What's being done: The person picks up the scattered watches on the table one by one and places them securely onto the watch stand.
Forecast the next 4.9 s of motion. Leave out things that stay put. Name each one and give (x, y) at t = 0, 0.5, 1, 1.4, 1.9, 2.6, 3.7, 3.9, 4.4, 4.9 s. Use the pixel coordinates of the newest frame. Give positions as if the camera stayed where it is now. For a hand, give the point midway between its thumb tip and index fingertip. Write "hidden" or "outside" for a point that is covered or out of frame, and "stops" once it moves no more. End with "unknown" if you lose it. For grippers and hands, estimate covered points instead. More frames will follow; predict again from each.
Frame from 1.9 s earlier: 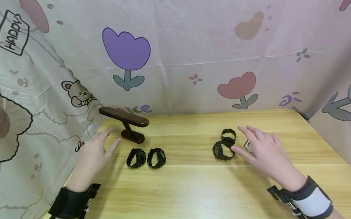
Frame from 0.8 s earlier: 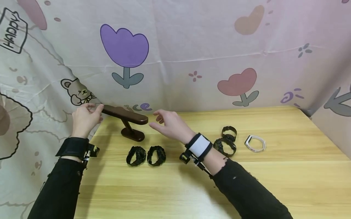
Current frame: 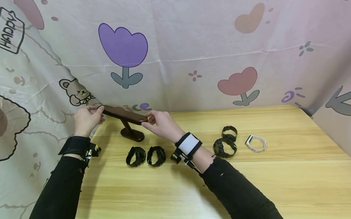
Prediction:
dark wooden T-shaped watch stand: (124, 117) (125, 117) (133, 116) (144, 116) (159, 117) (173, 123) (180, 122) (180, 122) (179, 122) (182, 120)
left hand: (99, 106) (103, 106) (112, 105) (124, 105) (140, 103) (162, 102) (174, 111) (170, 126) (167, 143) (164, 137)
right hand: (145, 121) (146, 121) (155, 121) (166, 123) (180, 129) (186, 144) (198, 114) (201, 103) (197, 102) (205, 102)

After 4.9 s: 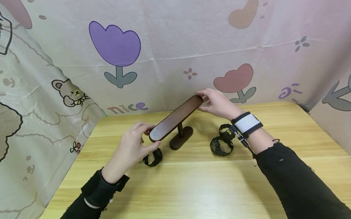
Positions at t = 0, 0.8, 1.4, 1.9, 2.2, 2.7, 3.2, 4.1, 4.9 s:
dark wooden T-shaped watch stand: (178, 119) (184, 117) (187, 116) stops
left hand: (159, 137) (156, 122) (160, 116) (161, 117) (161, 116) (161, 117) (154, 121) (157, 152) (157, 156)
right hand: (201, 100) (218, 110) (222, 114) (224, 113) (224, 113) (223, 112) (228, 110) (220, 129) (204, 145)

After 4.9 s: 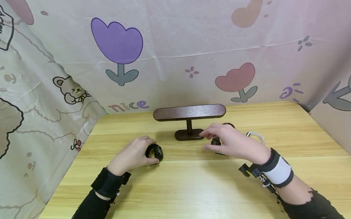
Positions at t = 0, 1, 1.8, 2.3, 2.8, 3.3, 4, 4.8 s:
black sports watch: (155, 153) (162, 150) (172, 150) (176, 153) (177, 153) (176, 154) (171, 151) (149, 134)
left hand: (158, 154) (165, 153) (173, 153) (177, 156) (178, 157) (179, 158) (174, 155) (149, 137)
right hand: (206, 144) (197, 153) (191, 155) (188, 156) (188, 157) (186, 158) (194, 147) (219, 114)

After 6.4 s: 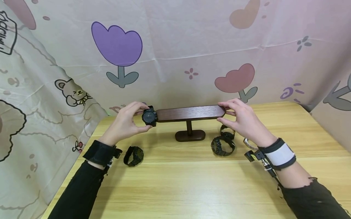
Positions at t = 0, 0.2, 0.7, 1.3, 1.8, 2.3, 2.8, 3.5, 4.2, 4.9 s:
black sports watch: (149, 117) (152, 116) (158, 115) (166, 115) (172, 114) (178, 114) (181, 114) stops
left hand: (151, 119) (153, 118) (160, 118) (168, 117) (174, 117) (180, 118) (184, 117) (184, 117) (184, 116) (172, 117)

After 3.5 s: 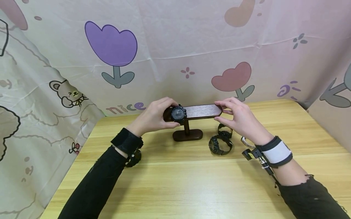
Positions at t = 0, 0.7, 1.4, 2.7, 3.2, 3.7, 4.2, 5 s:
left hand: (181, 117) (181, 116) (169, 117) (136, 146) (133, 152) (133, 157) stops
right hand: (219, 111) (219, 111) (221, 109) (178, 140) (158, 149) (153, 149) (154, 152) (155, 152)

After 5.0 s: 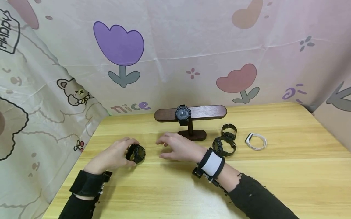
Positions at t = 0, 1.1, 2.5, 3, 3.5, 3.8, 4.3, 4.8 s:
dark olive-black sports watch: (136, 154) (151, 145) (149, 146) (144, 142) (137, 135) (138, 129) (141, 123) (145, 120)
left hand: (139, 156) (151, 148) (153, 149) (148, 145) (141, 137) (141, 131) (145, 124) (149, 120)
right hand: (159, 152) (160, 149) (160, 149) (165, 146) (188, 132) (199, 124) (208, 115) (215, 112)

